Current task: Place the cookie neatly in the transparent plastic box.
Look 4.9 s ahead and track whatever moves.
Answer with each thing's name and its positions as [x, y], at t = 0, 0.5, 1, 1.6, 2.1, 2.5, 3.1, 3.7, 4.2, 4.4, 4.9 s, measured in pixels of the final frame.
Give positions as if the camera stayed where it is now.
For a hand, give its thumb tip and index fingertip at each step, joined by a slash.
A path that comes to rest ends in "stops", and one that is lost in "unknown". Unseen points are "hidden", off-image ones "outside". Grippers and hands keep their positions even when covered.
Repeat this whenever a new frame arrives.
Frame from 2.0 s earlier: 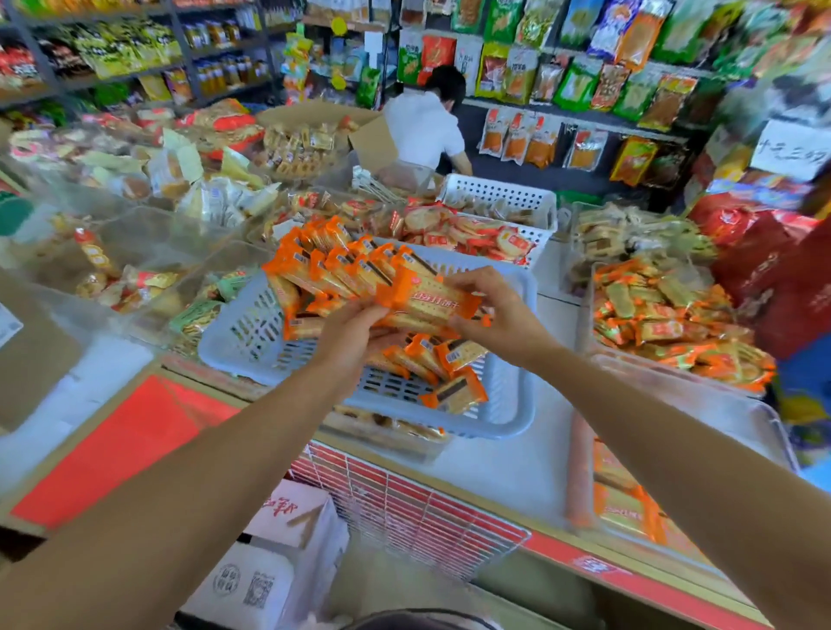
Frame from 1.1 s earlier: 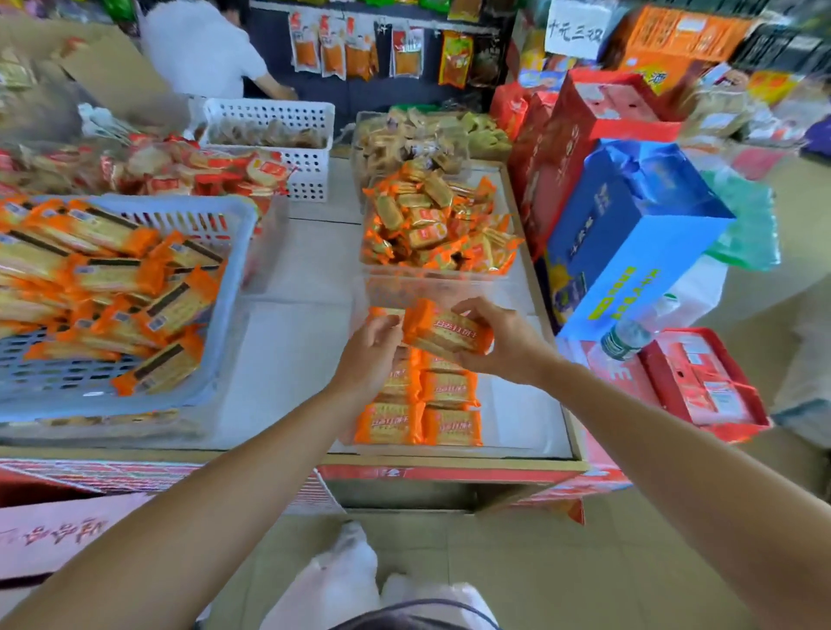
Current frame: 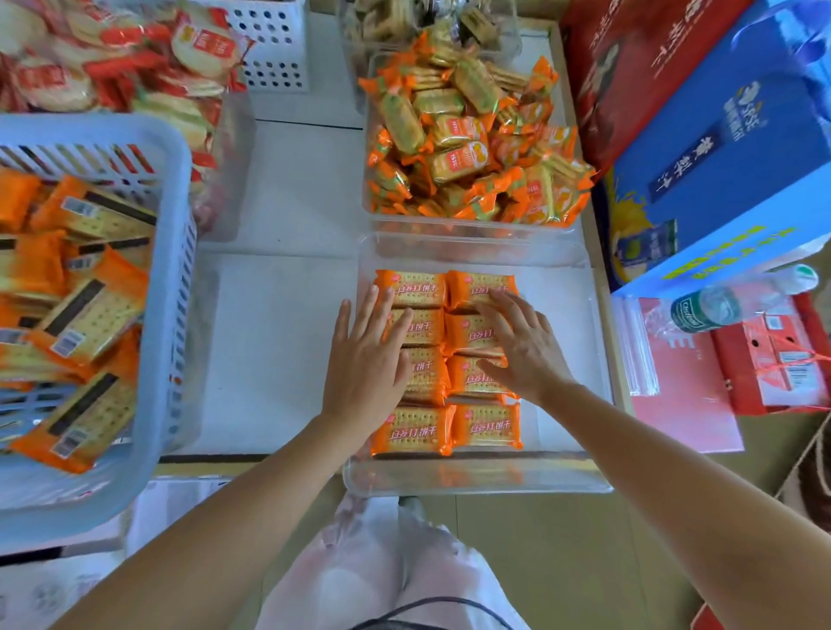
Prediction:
orange cookie packet: hidden hidden hidden hidden outside outside outside outside outside outside [277, 350]
orange cookie packet: hidden hidden hidden hidden hidden outside outside outside outside outside [256, 347]
left hand: [407, 344]/[406, 311] [408, 347]/[404, 315] [262, 418]/[293, 383] outside outside outside outside outside outside outside [223, 340]/[194, 294]
right hand: [481, 363]/[482, 305] [470, 348]/[476, 292] [322, 319]/[308, 319] outside outside outside outside outside outside outside [313, 382]/[307, 285]

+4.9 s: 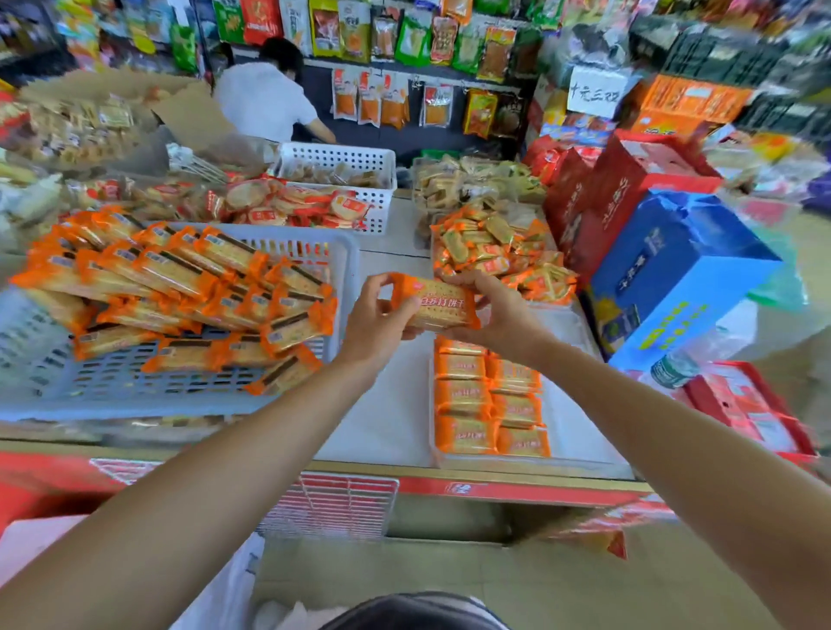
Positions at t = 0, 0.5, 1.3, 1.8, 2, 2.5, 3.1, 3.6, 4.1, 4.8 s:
orange cookie packet: [432, 313] [538, 400] [516, 408] hidden hidden hidden hidden hidden hidden hidden
orange cookie packet: [434, 300] [537, 389] [515, 400] stops
orange cookie packet: hidden hidden hidden [201, 354] [201, 354] [201, 354] [185, 360] [115, 283] [111, 314] [71, 346]
left hand: [416, 299]/[403, 281] [487, 382]/[479, 358] [464, 398]/[461, 367] [473, 382]/[471, 366] [450, 355]/[455, 343] [168, 399]/[159, 371] [103, 401]/[104, 375] [91, 323]/[80, 308] [101, 321]/[89, 305] [65, 353]/[54, 325]
right hand: [445, 336]/[448, 285] [550, 411]/[548, 373] [528, 413]/[522, 374] [507, 374]/[509, 353] [463, 329]/[457, 326] [245, 346]/[234, 345] [191, 375]/[200, 335] [114, 318]/[148, 264] [137, 320]/[150, 290] [223, 364]/[215, 345]

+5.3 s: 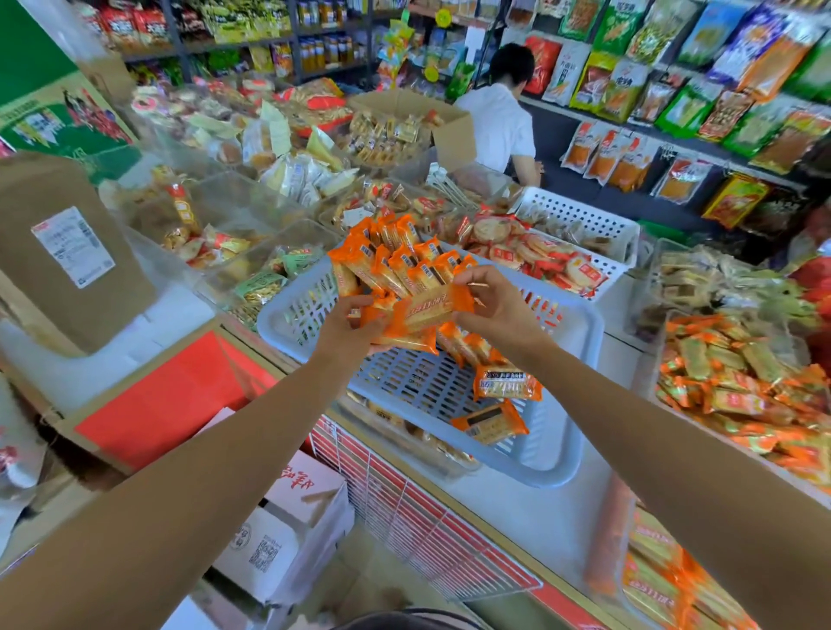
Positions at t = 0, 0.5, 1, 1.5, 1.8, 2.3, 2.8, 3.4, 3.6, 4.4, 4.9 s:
orange cookie packet: [403, 331] [474, 347] [590, 423] [801, 614] outside outside outside outside outside hidden hidden
orange cookie packet: [431, 307] [472, 329] [582, 397] [786, 584] [752, 614] outside [715, 625] outside stops
left hand: [384, 320]/[379, 301] [451, 319]/[436, 305] [568, 379]/[556, 355] [680, 559]/[694, 525] [674, 565]/[689, 536] [662, 560]/[664, 529] [657, 563]/[661, 530] [707, 533]/[730, 505] [650, 480]/[664, 446] [332, 292]/[330, 264] [337, 281]/[329, 244]
right hand: [451, 314]/[456, 287] [485, 358]/[486, 313] [590, 437]/[605, 386] outside/[823, 601] outside/[781, 605] outside/[744, 612] outside/[726, 594] [743, 496]/[728, 488] [683, 430]/[668, 426] [414, 290]/[409, 283] [413, 278]/[427, 249]

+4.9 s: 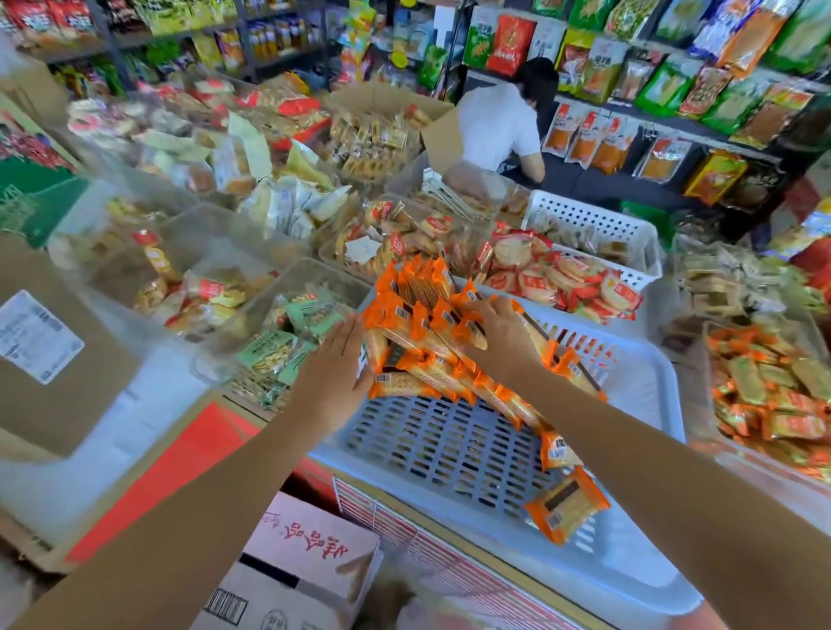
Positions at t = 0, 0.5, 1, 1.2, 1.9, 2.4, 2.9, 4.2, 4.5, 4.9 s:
orange cookie packet: [465, 318] [471, 308] [450, 330] [415, 334] [399, 342] [500, 374] [745, 470] [747, 516] [740, 511] hidden
orange cookie packet: hidden hidden hidden hidden [466, 316] [520, 359] [758, 457] [748, 506] [741, 502] [788, 517]
left hand: [374, 357]/[358, 310] [370, 350]/[359, 307] [426, 339]/[422, 307] [395, 336]/[391, 301] [385, 340]/[383, 306] [473, 356]/[469, 327] [729, 435]/[714, 418] [759, 538]/[738, 490] [765, 541]/[731, 490] [777, 554]/[768, 522]
right hand: [458, 338]/[468, 300] [460, 327]/[467, 281] [465, 345]/[477, 307] [462, 333]/[465, 311] [451, 336]/[454, 294] [538, 385]/[552, 337] [774, 499]/[790, 453] [765, 537]/[770, 505] [765, 529]/[765, 497] [816, 525]/[804, 508]

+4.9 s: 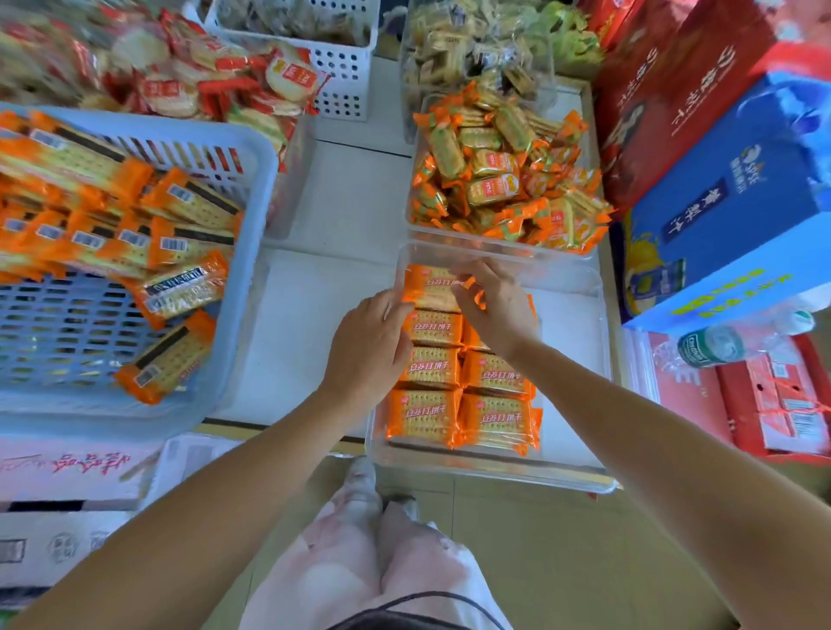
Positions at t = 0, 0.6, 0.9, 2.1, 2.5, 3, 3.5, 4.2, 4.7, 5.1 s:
orange cookie packet: hidden hidden hidden outside outside outside outside [374, 349] [454, 375] [436, 331]
orange cookie packet: hidden hidden hidden hidden outside outside outside [370, 342] [457, 366] [437, 320]
left hand: [408, 326]/[412, 298] outside outside outside outside outside outside [335, 327]/[316, 303] [419, 343]/[414, 317] [411, 334]/[401, 291]
right hand: [457, 285]/[452, 272] [80, 241]/[69, 247] outside outside outside outside outside [401, 377]/[417, 311] [473, 394]/[488, 340] [453, 346]/[457, 300]

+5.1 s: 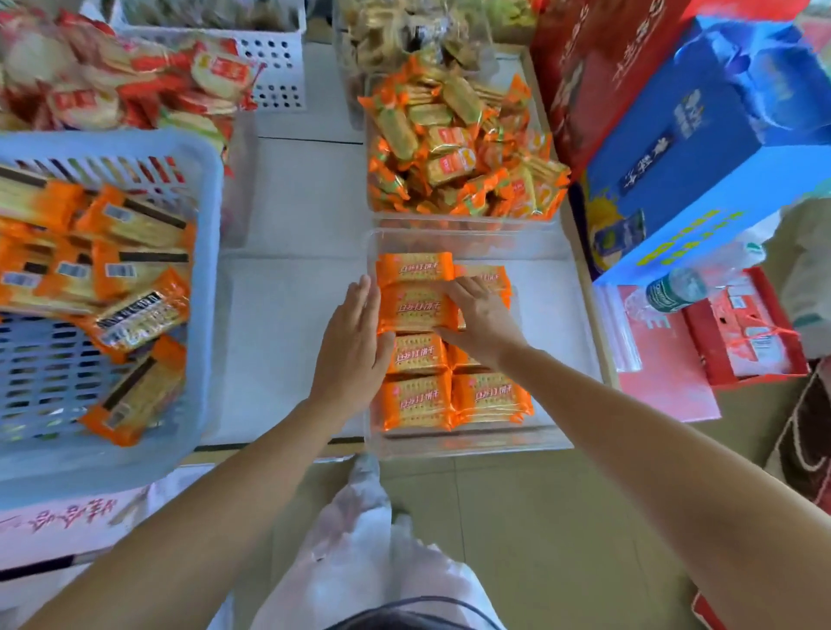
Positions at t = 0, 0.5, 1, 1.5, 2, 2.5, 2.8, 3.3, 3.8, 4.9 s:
left hand: [395, 325]/[377, 283] [396, 323]/[375, 280] [402, 342]/[398, 300] [87, 390]/[96, 344] outside outside outside outside outside outside
right hand: [437, 330]/[435, 284] [426, 320]/[422, 270] [431, 304]/[419, 265] [167, 326]/[138, 321] outside outside outside outside outside outside

